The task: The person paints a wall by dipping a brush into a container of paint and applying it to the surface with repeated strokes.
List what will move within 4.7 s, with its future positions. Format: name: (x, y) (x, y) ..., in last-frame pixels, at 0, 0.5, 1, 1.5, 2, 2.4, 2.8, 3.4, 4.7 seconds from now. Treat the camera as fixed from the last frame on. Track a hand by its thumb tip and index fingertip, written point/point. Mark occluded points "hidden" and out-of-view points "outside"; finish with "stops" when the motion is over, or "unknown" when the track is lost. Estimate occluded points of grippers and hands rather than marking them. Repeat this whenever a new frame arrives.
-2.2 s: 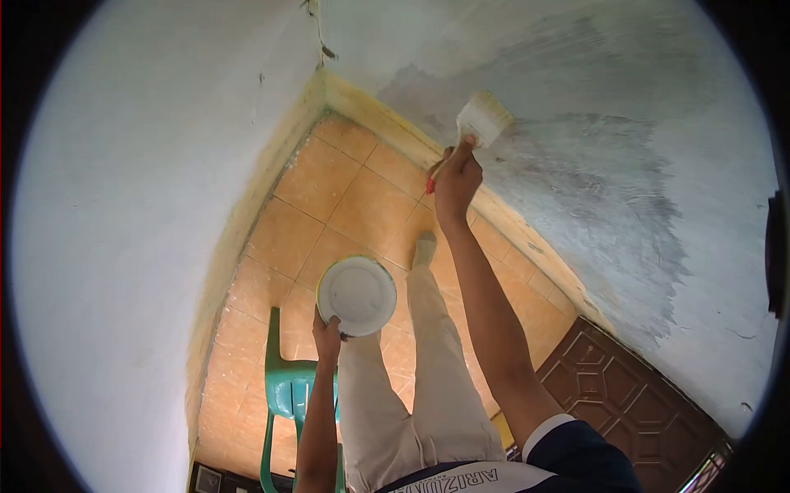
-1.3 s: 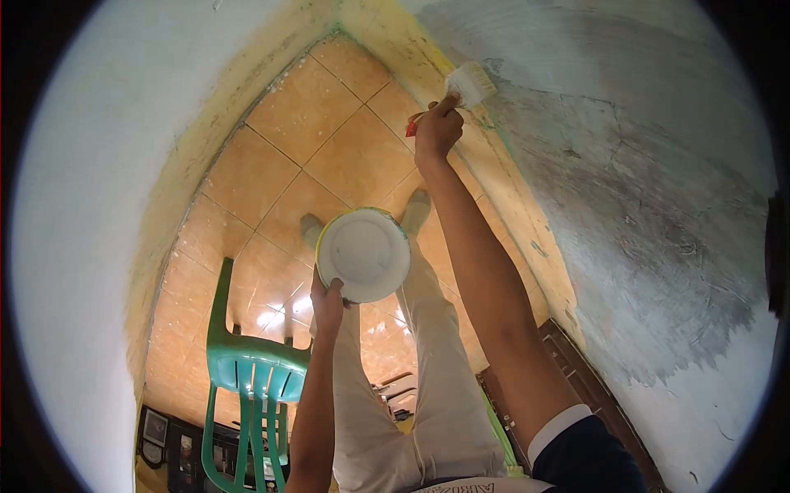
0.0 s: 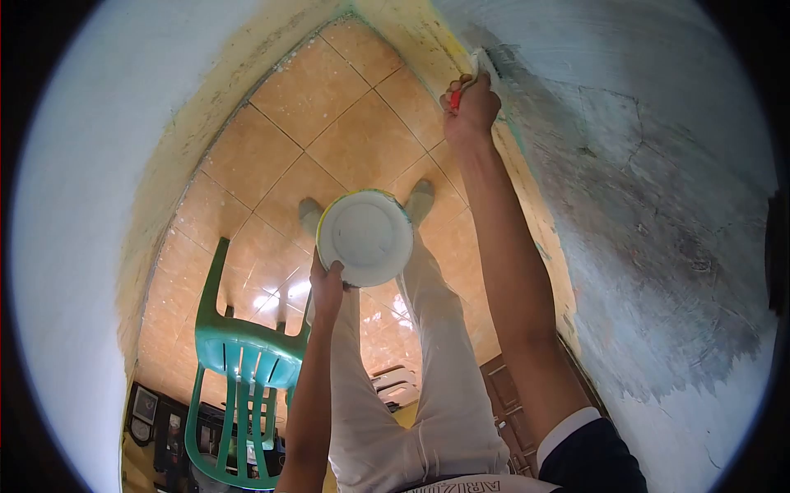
white paintbrush with red-tipped handle: (479, 68) (498, 78) (496, 70) (479, 75) (492, 79) (495, 74) (464, 74) (467, 75) (509, 76)
left hand: (336, 266)/(329, 240) (341, 267)/(332, 243) (347, 271)/(338, 245) (330, 267)/(324, 240) (320, 267)/(316, 241) (323, 264)/(318, 237) (329, 262)/(323, 234) (334, 255)/(323, 228) (342, 254)/(330, 229)
right hand: (484, 70)/(462, 80) (505, 87)/(469, 100) (500, 76)/(467, 87) (477, 75)/(441, 93) (488, 80)/(447, 94) (489, 79)/(448, 96) (469, 76)/(434, 90) (466, 75)/(432, 91) (505, 79)/(461, 93)

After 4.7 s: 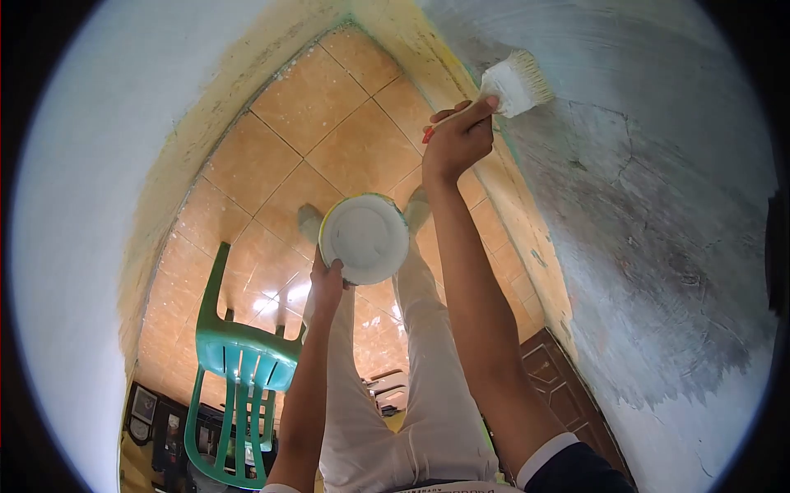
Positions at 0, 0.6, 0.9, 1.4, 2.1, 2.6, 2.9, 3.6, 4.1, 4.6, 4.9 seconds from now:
white paintbrush with red-tipped handle: (500, 94) (479, 95) (480, 87) (465, 85) (442, 89) (470, 95) (440, 90) (447, 97) (464, 94) (466, 87) (442, 88)
right hand: (496, 97)/(453, 110) (489, 102)/(450, 112) (476, 89)/(434, 103) (474, 91)/(436, 100) (444, 92)/(417, 101) (470, 98)/(434, 112) (448, 91)/(418, 107) (451, 98)/(420, 113) (464, 97)/(430, 105) (465, 91)/(433, 99) (449, 91)/(419, 99)

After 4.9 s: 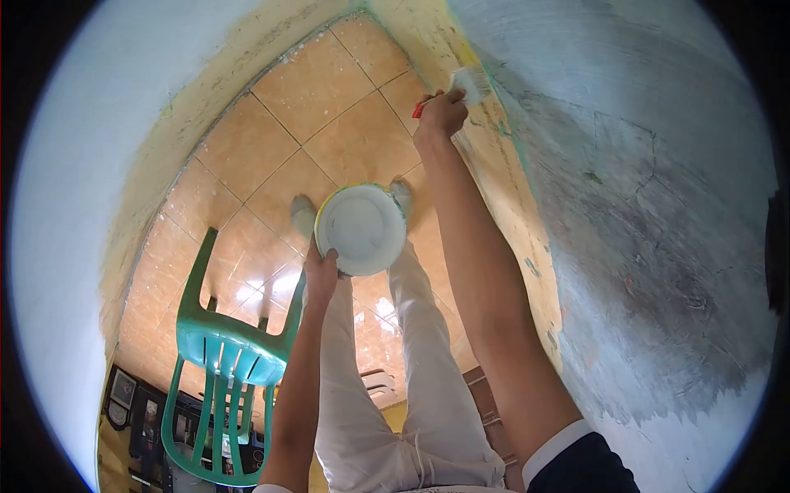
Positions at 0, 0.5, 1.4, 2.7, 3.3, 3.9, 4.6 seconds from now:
white paintbrush with red-tipped handle: (459, 85) (486, 84) (476, 81) (491, 84) (475, 81) (455, 81) (472, 74)
small white paint bucket: (360, 229) (357, 226) (354, 216) stops
left hand: (333, 253)/(322, 225) (329, 251)/(318, 223) (324, 239)/(312, 210) (321, 236)/(308, 206) stops
right hand: (466, 89)/(434, 94) (483, 92)/(443, 101) (472, 83)/(439, 100) (486, 89)/(445, 100) (482, 85)/(446, 92) (463, 84)/(428, 91) (475, 77)/(439, 90)

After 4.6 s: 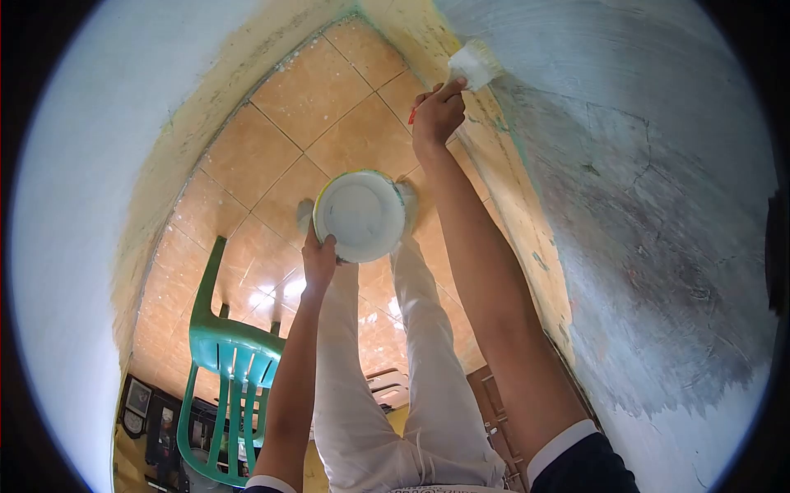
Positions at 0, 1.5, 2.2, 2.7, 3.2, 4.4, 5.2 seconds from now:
white paintbrush with red-tipped handle: (464, 73) (475, 83) (482, 88) (474, 80) (464, 83) hidden (588, 100)
small white paint bucket: (359, 216) (354, 211) (359, 211) (358, 216) (360, 216) (306, 305) (320, 265)
left hand: (330, 237)/(317, 208) (325, 233)/(313, 205) (330, 235)/(317, 205) (329, 239)/(316, 211) (330, 236)/(317, 209) (256, 339)/(249, 285) (288, 296)/(285, 268)
right hand: (467, 76)/(433, 91) (478, 88)/(441, 100) (486, 96)/(448, 109) (474, 86)/(435, 102) (469, 85)/(438, 92) unknown

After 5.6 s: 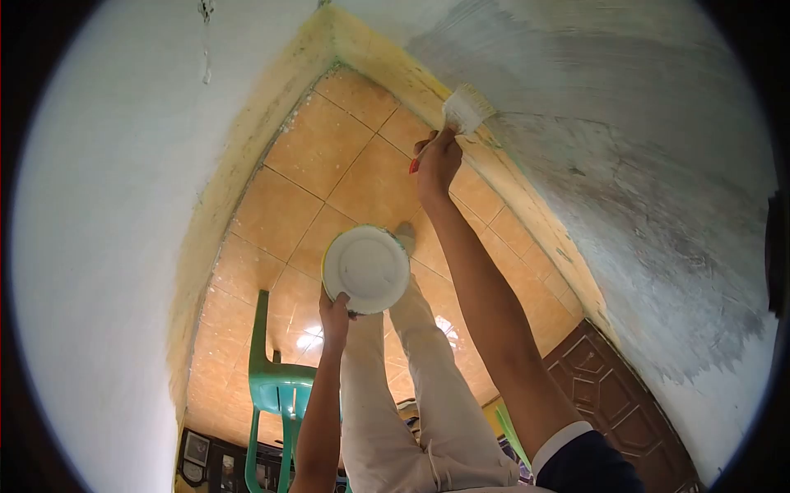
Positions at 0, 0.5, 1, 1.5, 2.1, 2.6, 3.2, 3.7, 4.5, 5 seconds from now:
white paintbrush with red-tipped handle: (459, 118) (430, 125) (459, 224) (603, 358) (671, 374) (690, 337) (701, 359) (701, 376) (711, 391) (679, 351)
small white paint bucket: (367, 269) (369, 270) (350, 304) (320, 368) (471, 381) (479, 354) (475, 338) (481, 338) (465, 329) (482, 331)
left hand: (346, 296)/(340, 278) (351, 297)/(345, 279) (326, 337)/(317, 308) (268, 398)/(259, 340) (437, 431)/(427, 390) (459, 378)/(454, 345) (447, 381)/(437, 338) (457, 382)/(444, 342) (433, 363)/(420, 347) (448, 369)/(438, 346)
right hand: (456, 122)/(426, 142) (434, 127)/(412, 141) (462, 227)/(437, 258) (598, 378)/(558, 371) (665, 393)/(645, 389) (678, 357)/(662, 358) (693, 378)/(675, 376) (693, 391)/(675, 396) (702, 409)/(685, 406) (671, 366)/(652, 365)

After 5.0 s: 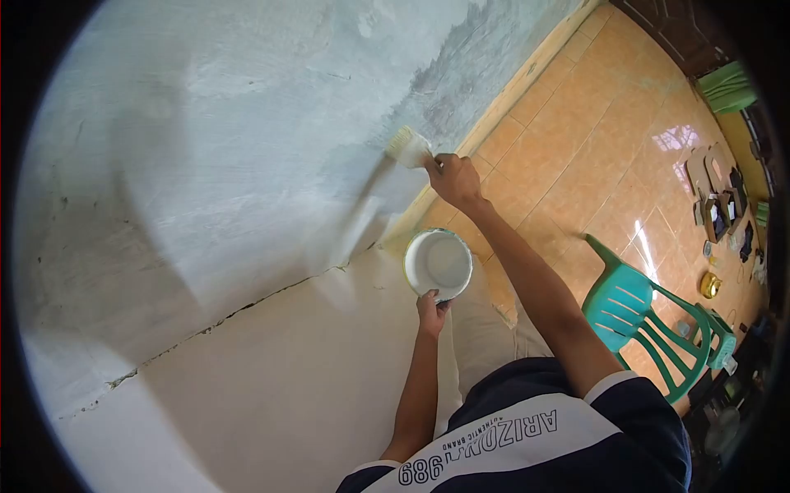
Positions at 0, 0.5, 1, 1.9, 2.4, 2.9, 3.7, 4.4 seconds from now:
white paintbrush with red-tipped handle: (417, 154) (395, 143) (424, 159) (420, 164) (410, 153) (391, 148) stops
left hand: (435, 288)/(437, 284) (431, 292)/(426, 281) (436, 298)/(424, 282) (428, 293)/(417, 276) (427, 290)/(416, 272) (431, 290)/(419, 273) (432, 296)/(422, 279) (435, 306)/(417, 286)
right hand: (427, 160)/(438, 170) (407, 153)/(421, 167) (428, 164)/(442, 174) (428, 171)/(438, 181) (419, 161)/(425, 168) (408, 163)/(414, 169) (397, 165)/(407, 171) (399, 162)/(409, 169)

